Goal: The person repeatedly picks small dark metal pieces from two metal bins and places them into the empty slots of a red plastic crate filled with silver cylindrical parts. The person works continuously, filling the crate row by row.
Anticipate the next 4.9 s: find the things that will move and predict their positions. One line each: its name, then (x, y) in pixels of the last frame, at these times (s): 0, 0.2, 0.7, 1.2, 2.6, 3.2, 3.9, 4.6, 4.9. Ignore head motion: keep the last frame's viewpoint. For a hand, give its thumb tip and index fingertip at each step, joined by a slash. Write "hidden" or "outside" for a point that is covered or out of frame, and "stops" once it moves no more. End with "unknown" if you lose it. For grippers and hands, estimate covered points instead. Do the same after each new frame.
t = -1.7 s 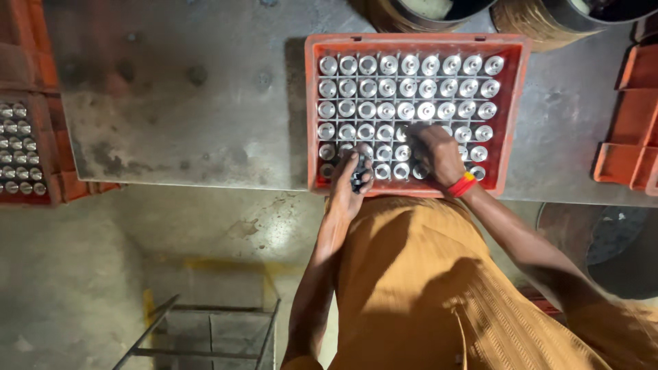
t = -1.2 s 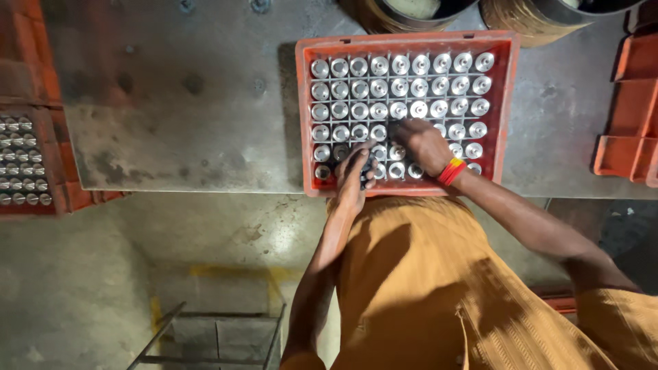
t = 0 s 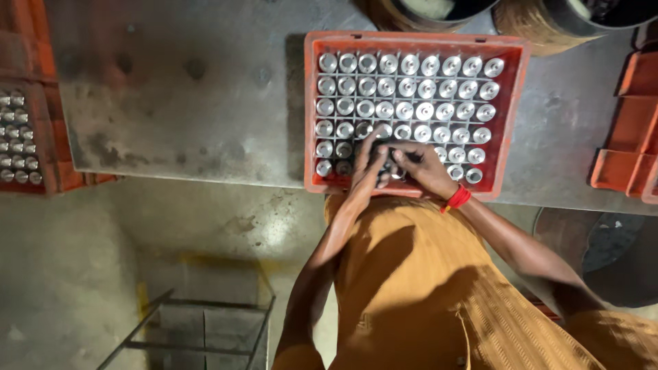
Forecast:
handful of small dark metal pieces: (381, 166) (369, 165) (364, 156) (354, 159) (369, 153) (362, 158) (364, 151) (380, 154) (360, 152)
left hand: (385, 150)/(382, 131) (364, 142)/(376, 140) (357, 142)/(365, 133) (350, 138)/(355, 139) (370, 139)/(365, 129) (353, 134)/(362, 137) (358, 135)/(371, 137) (381, 136)/(379, 131) (355, 136)/(363, 138)
right hand: (394, 154)/(388, 148) (397, 127)/(396, 116) (387, 119)/(390, 106) (393, 88)/(396, 75) (376, 134)/(374, 128) (407, 122)/(401, 106) (410, 98)/(403, 89) (385, 149)/(383, 138) (422, 74)/(423, 62)

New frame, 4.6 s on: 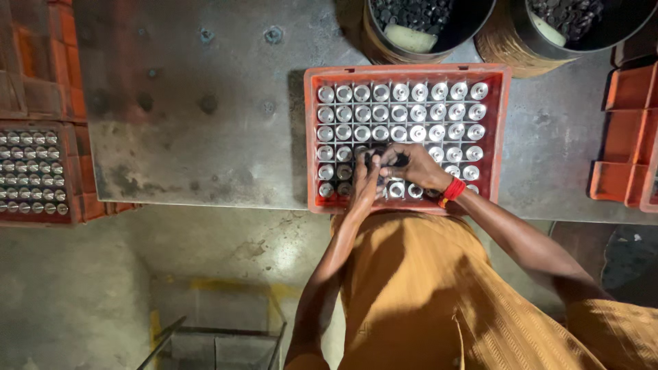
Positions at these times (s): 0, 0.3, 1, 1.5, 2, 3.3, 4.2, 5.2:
handful of small dark metal pieces: (378, 175) (360, 174) (371, 174) (371, 184) (369, 182) (374, 181) (391, 180) (382, 173)
left hand: (378, 158)/(377, 153) (355, 159)/(362, 160) (370, 158)/(382, 154) (367, 168)/(373, 165) (365, 166)/(376, 163) (369, 164)/(377, 171) (392, 160)/(400, 155) (379, 158)/(383, 154)
right hand: (382, 170)/(380, 160) (412, 100)/(411, 90) (397, 141)/(395, 120) (424, 171)/(423, 158) (414, 168)/(412, 153) (412, 184)/(409, 176) (421, 153)/(420, 147) (426, 127)/(424, 116)

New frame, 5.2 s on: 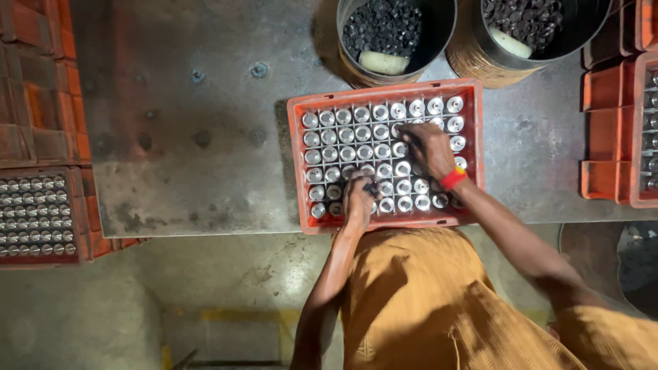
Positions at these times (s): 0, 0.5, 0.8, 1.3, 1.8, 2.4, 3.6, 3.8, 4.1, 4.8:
handful of small dark metal pieces: (370, 190) (377, 188) (369, 190) (370, 192) (377, 201) (386, 206) hidden hidden hidden hidden
handful of small dark metal pieces: hidden hidden hidden hidden hidden hidden hidden (386, 25) (393, 13) (393, 186)
left hand: (366, 176)/(370, 172) (373, 179)/(375, 164) (367, 179)/(369, 168) (365, 177)/(373, 168) (380, 190)/(383, 182) (388, 186)/(393, 182) (311, 186)/(315, 182) (311, 181)/(314, 176) (312, 182)/(315, 176) (382, 168)/(399, 164)
right hand: (407, 143)/(404, 133) (386, 173)/(379, 168) (402, 124)/(402, 115) (403, 136)/(408, 129) (429, 197)/(421, 183) (414, 189)/(410, 184) (348, 37)/(356, 5) (354, 36)/(357, 24) outside/(370, 11) (392, 176)/(390, 177)

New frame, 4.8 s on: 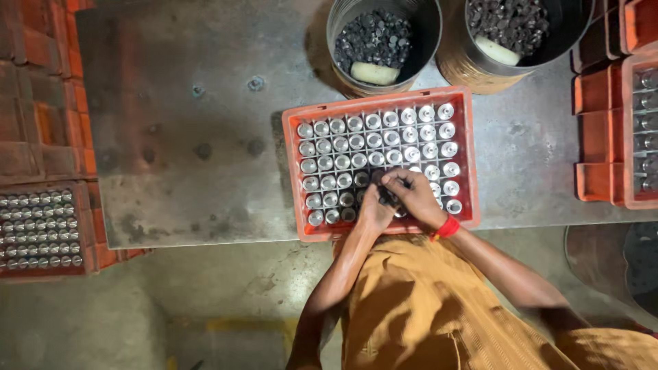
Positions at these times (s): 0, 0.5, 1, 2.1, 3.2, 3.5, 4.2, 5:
handful of small dark metal pieces: (388, 192) (396, 193) (370, 197) (379, 191) (397, 199) (386, 198) (398, 203) (403, 199)
left hand: (377, 175)/(393, 171) (394, 175)/(409, 173) (369, 181)/(380, 178) (384, 178)/(383, 163) (390, 177)/(403, 182) (379, 180)/(387, 184) (404, 183)/(415, 183) (403, 182)/(412, 176)
right hand: (386, 183)/(384, 184) (394, 170)/(393, 158) (416, 167)/(408, 156) (393, 175)/(388, 160) (422, 184)/(419, 177) (442, 200)/(437, 187) (429, 188)/(427, 177) (426, 172)/(422, 169)

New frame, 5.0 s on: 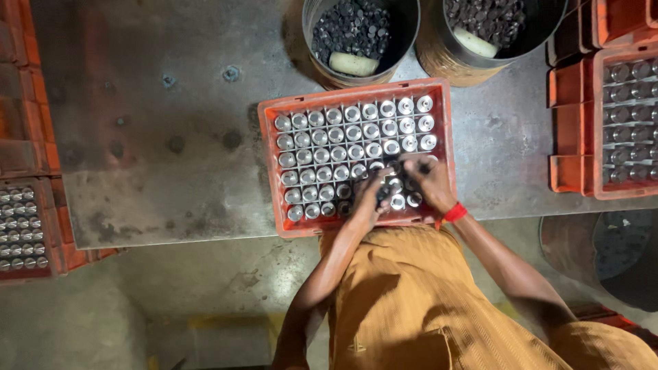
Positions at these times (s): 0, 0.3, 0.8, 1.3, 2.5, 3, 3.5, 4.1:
handful of small dark metal pieces: (382, 192) (368, 192) (371, 189) (363, 186) (380, 181) (363, 178) (367, 185) (368, 191)
left hand: (382, 176)/(392, 169) (368, 175)/(377, 172) (372, 168)/(378, 166) (359, 168)/(371, 165) (377, 164)/(377, 152) (360, 159)/(373, 164) (370, 169)/(373, 165) (370, 174)/(375, 172)
right hand: (406, 166)/(402, 162) (413, 153)/(404, 143) (394, 162)/(392, 155) (404, 137)/(404, 128) (386, 165)/(379, 171) (409, 137)/(412, 129) (418, 114)/(421, 94) (432, 137)/(432, 128)

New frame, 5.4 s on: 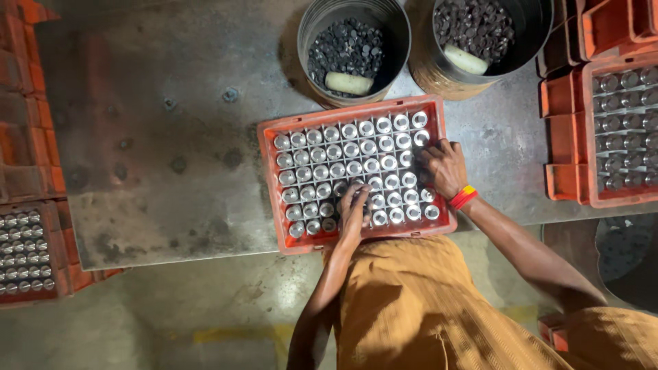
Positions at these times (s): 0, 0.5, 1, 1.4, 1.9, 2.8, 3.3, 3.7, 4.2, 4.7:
handful of small dark metal pieces: hidden hidden (350, 44) (378, 131) (374, 195) (377, 206) (371, 208) (371, 206) (391, 209) (368, 55)
left hand: (367, 190)/(369, 190) (337, 192)/(343, 191) (319, 190)/(324, 190) (344, 177)/(358, 169) (360, 180)/(379, 171) (378, 187)/(391, 184) (365, 190)/(379, 197) (366, 189)/(378, 195) (405, 206)/(404, 200) (283, 193)/(253, 185)
right hand: (424, 169)/(419, 155) (328, 52)/(331, 40) (334, 45)/(328, 26) (373, 113)/(369, 134) (364, 211)/(369, 206) (419, 189)/(423, 174) (435, 202)/(433, 189) (432, 201)/(427, 190) (390, 180)/(375, 185) (372, 19)/(358, 30)

